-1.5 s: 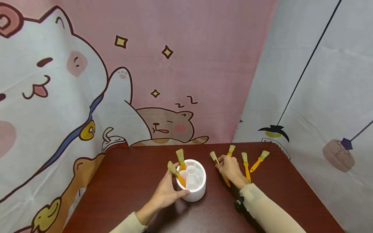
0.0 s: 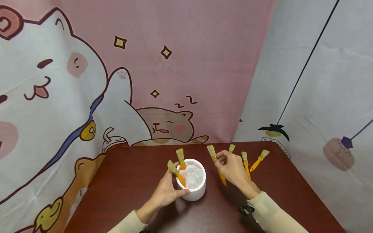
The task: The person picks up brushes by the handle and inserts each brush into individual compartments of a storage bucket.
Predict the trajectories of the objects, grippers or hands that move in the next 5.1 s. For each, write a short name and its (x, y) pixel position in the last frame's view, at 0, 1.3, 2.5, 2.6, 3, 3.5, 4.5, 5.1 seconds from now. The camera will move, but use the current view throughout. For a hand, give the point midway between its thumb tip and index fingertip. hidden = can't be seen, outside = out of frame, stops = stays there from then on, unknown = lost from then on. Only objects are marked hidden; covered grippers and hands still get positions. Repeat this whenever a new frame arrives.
orange-handled brush: (217, 164) (214, 163) (198, 167) (197, 167) (195, 169) (193, 172) (192, 179) (192, 182)
right hand: (220, 161) (218, 161) (202, 167) (202, 168) (200, 169) (198, 173) (197, 179) (197, 183)

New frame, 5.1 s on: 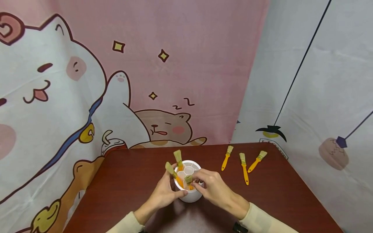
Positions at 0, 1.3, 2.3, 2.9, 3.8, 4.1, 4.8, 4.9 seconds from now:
orange-handled brush: (189, 183) (178, 185) (169, 169) stops
right hand: (195, 183) (191, 186) (211, 169) (230, 159) (247, 158) (249, 158) (247, 163) (247, 164)

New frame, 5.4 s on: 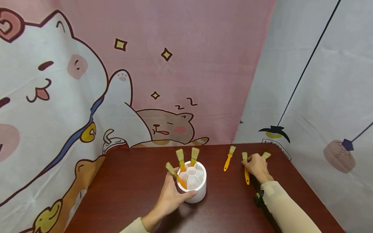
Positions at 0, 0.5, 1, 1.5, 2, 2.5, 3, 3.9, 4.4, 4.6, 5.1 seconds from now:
orange-handled brush: (246, 168) (247, 167) (245, 164) (236, 166) (230, 167) (224, 168) (217, 168) (204, 170) (199, 170) (197, 170) (193, 173)
right hand: (249, 164) (250, 163) (248, 157) (238, 159) (232, 161) (226, 162) (219, 164) (207, 168) (203, 168) (201, 169) (197, 172)

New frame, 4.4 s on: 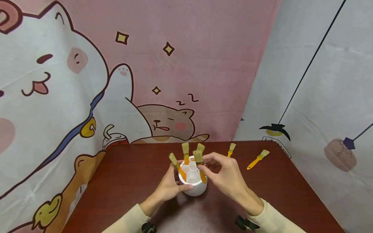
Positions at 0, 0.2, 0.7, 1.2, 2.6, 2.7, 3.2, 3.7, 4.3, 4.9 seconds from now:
orange-handled brush: (200, 167) (198, 168) (195, 170) (192, 173) (189, 180) (187, 179) (183, 178) stops
right hand: (204, 165) (202, 166) (198, 169) (196, 174) (195, 182) (196, 182) (201, 178) (211, 171) (223, 163) (227, 158)

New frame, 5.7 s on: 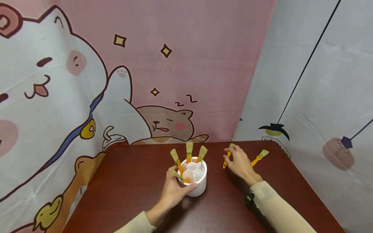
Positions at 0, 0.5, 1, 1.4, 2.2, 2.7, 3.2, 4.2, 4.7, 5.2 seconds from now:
orange-handled brush: (228, 156) (228, 156) (229, 157) (228, 161) (227, 166) (227, 166) (228, 167) (229, 170) (225, 171) (216, 172)
right hand: (229, 154) (230, 155) (230, 159) (230, 163) (230, 160) (230, 158) (229, 160) (229, 162) (229, 167) (221, 171)

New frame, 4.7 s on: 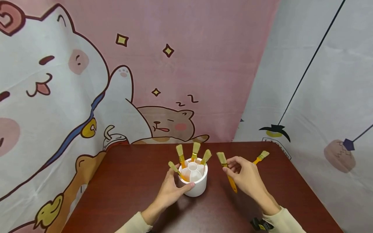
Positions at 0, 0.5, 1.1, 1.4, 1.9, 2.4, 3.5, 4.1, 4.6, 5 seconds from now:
orange-handled brush: (227, 172) (220, 174) (208, 172) (204, 170) (197, 170) (194, 172) (191, 178) (190, 178) (187, 178) (187, 178)
right hand: (230, 167) (222, 172) (211, 171) (206, 170) (200, 170) (197, 173) (196, 180) (199, 178) (207, 169) (219, 161)

